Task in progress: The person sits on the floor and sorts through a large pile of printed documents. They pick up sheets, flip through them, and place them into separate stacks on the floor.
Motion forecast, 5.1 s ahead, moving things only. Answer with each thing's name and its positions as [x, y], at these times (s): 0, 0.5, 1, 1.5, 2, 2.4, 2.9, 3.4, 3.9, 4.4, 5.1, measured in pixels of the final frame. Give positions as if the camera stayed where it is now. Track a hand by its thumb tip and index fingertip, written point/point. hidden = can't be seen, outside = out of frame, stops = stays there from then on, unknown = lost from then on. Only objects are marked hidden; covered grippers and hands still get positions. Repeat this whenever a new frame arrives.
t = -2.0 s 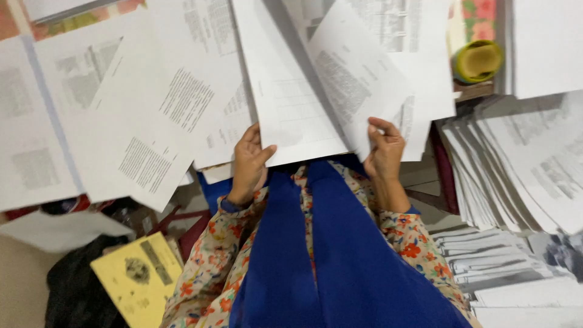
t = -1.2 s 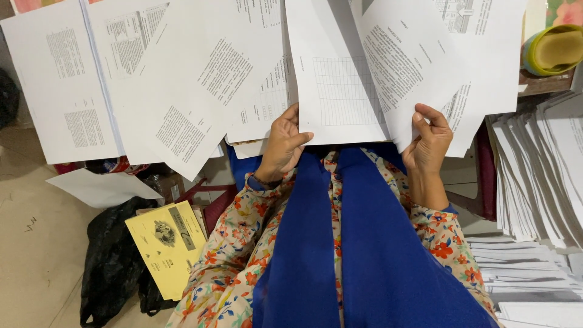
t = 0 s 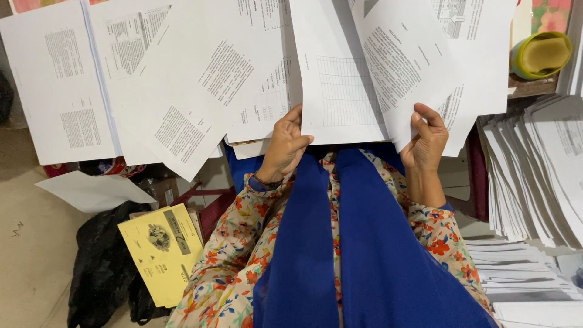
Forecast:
bundle of printed pages with yellow cover: [404, 60] [405, 59] [408, 59] [396, 58] [409, 57] [409, 58] [422, 56] [414, 55] [378, 60] [379, 56] [383, 62]
white sheet with blank table: [333, 62] [330, 61] [329, 62] [320, 69] [331, 63] [333, 63] [336, 65] [242, 63] [174, 94] [181, 104] [192, 95]
left hand: [314, 138]/[310, 99] [310, 141]/[308, 102] [307, 140]/[302, 104] [301, 120]/[307, 110] [307, 118]/[309, 118] [300, 117]/[306, 108] [299, 110]/[302, 96] [175, 77]/[169, 79] [141, 141]/[138, 142] [158, 143]/[142, 122] [213, 99]/[219, 60]
right hand: [413, 114]/[417, 108] [412, 115]/[417, 108] [416, 116]/[420, 108] [417, 116]/[429, 111] [427, 115]/[431, 112] [435, 115]/[438, 107] [457, 109]/[461, 99] [465, 108]/[473, 100] [408, 120]/[402, 112] [326, 148]/[350, 145] [347, 132]/[347, 135]

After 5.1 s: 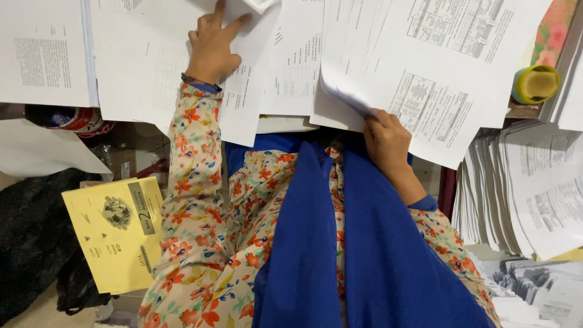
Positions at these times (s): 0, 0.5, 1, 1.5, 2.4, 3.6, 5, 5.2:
white sheet with blank table: [205, 50] [195, 39] [198, 27] [203, 21] [195, 43] stops
left hand: [231, 60]/[248, 18] [252, 58]/[245, 28] [266, 38]/outside [263, 33]/[251, 5] [326, 111]/[309, 100] [316, 125]/[312, 121] [341, 130]/[341, 105] [348, 135]/[361, 115]
right hand: [370, 121]/[370, 124] [452, 107]/[453, 107] [450, 109]/[450, 118] [452, 110]/[453, 120] [472, 117]/[469, 109] [357, 129]/[371, 119] [351, 129]/[371, 119] [391, 110]/[397, 127]

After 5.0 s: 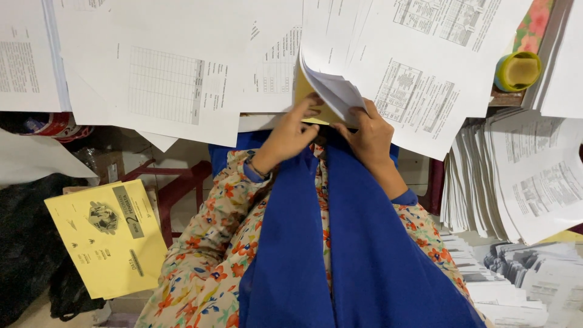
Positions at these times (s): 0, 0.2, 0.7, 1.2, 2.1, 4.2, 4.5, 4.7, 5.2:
bundle of printed pages with yellow cover: [401, 47] [400, 49] [404, 49] [401, 51] [384, 48] [454, 5] [469, 4] [451, 2] [429, 5]
left hand: [321, 125]/[320, 99] [328, 130]/[340, 109] [299, 118]/[293, 119] [307, 115]/[302, 112] [293, 63]/[299, 56] outside unknown
right hand: [333, 123]/[353, 113] [373, 102]/[379, 119] [410, 101]/[411, 108] [439, 104]/[437, 105] [343, 131]/[343, 136] [476, 62]/[521, 64] [533, 42]/[574, 30] [470, 57]/[492, 45] [438, 80]/[448, 72]

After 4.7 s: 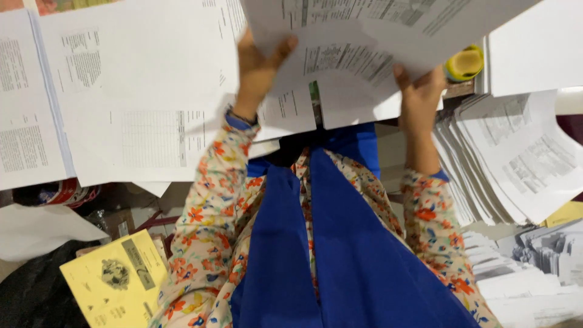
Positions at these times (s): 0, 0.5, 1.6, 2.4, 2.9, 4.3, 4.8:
bundle of printed pages with yellow cover: [364, 27] [357, 32] [328, 72] [322, 74] [321, 74] [326, 60] [326, 61]
left hand: [296, 36]/[288, 23] [293, 66]/[287, 54] [267, 107]/[265, 102] [260, 110]/[264, 104] [261, 111]/[265, 104] [268, 108]/[271, 101] [267, 108]/[270, 102]
right hand: [398, 65]/[414, 52] [386, 88]/[393, 80] [304, 152]/[307, 131] [312, 132]/[315, 132] [339, 107]/[337, 102] [309, 142]/[309, 126] [309, 141]/[309, 127]

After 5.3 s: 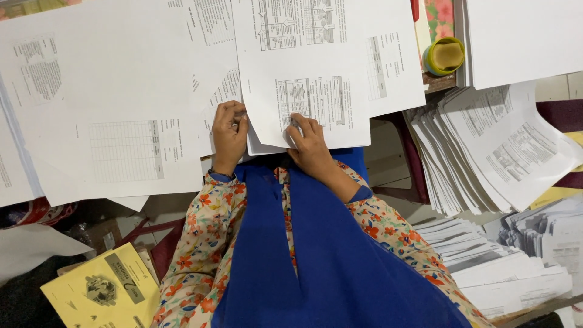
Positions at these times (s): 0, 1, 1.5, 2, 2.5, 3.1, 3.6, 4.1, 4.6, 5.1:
bundle of printed pages with yellow cover: [302, 60] [299, 62] [300, 57] [302, 56] [299, 66] [289, 72] [289, 78] [291, 78] [291, 84] [292, 69]
left hand: [243, 115]/[245, 108] [241, 116]/[246, 109] [255, 129]/[247, 113] [259, 157]/[245, 130] [252, 158]/[244, 140] [256, 155]/[250, 147] [256, 156]/[251, 147] [256, 154]/[251, 146] [261, 147]/[257, 148] [256, 151]/[254, 150]
right hand: [290, 144]/[288, 131] [309, 124]/[310, 116] [349, 107]/[354, 100] [347, 105]/[351, 99] [341, 106]/[355, 97] [325, 116]/[316, 111] [330, 115]/[325, 108] [330, 115]/[325, 107] [279, 149]/[285, 136] [315, 115]/[319, 121]

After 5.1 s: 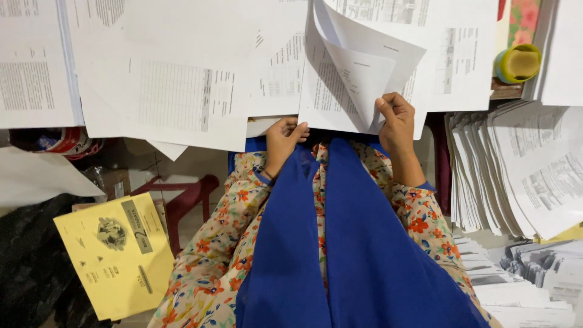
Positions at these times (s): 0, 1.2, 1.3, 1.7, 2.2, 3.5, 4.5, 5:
bundle of printed pages with yellow cover: [366, 46] [376, 40] [377, 39] [375, 39] [376, 38] [372, 50] stops
left hand: [306, 124]/[302, 123] [329, 100]/[327, 101] [336, 112]/[326, 101] [343, 122]/[331, 99] [345, 121]/[337, 103] [334, 113]/[335, 100] [320, 103]/[315, 97] [345, 119]/[333, 102]
right hand: [377, 98]/[380, 104] [345, 123]/[352, 110] [345, 125]/[353, 110] [344, 127]/[353, 111] [348, 123]/[352, 114] [378, 102]/[384, 112] [348, 120]/[355, 115] [350, 120]/[356, 114]

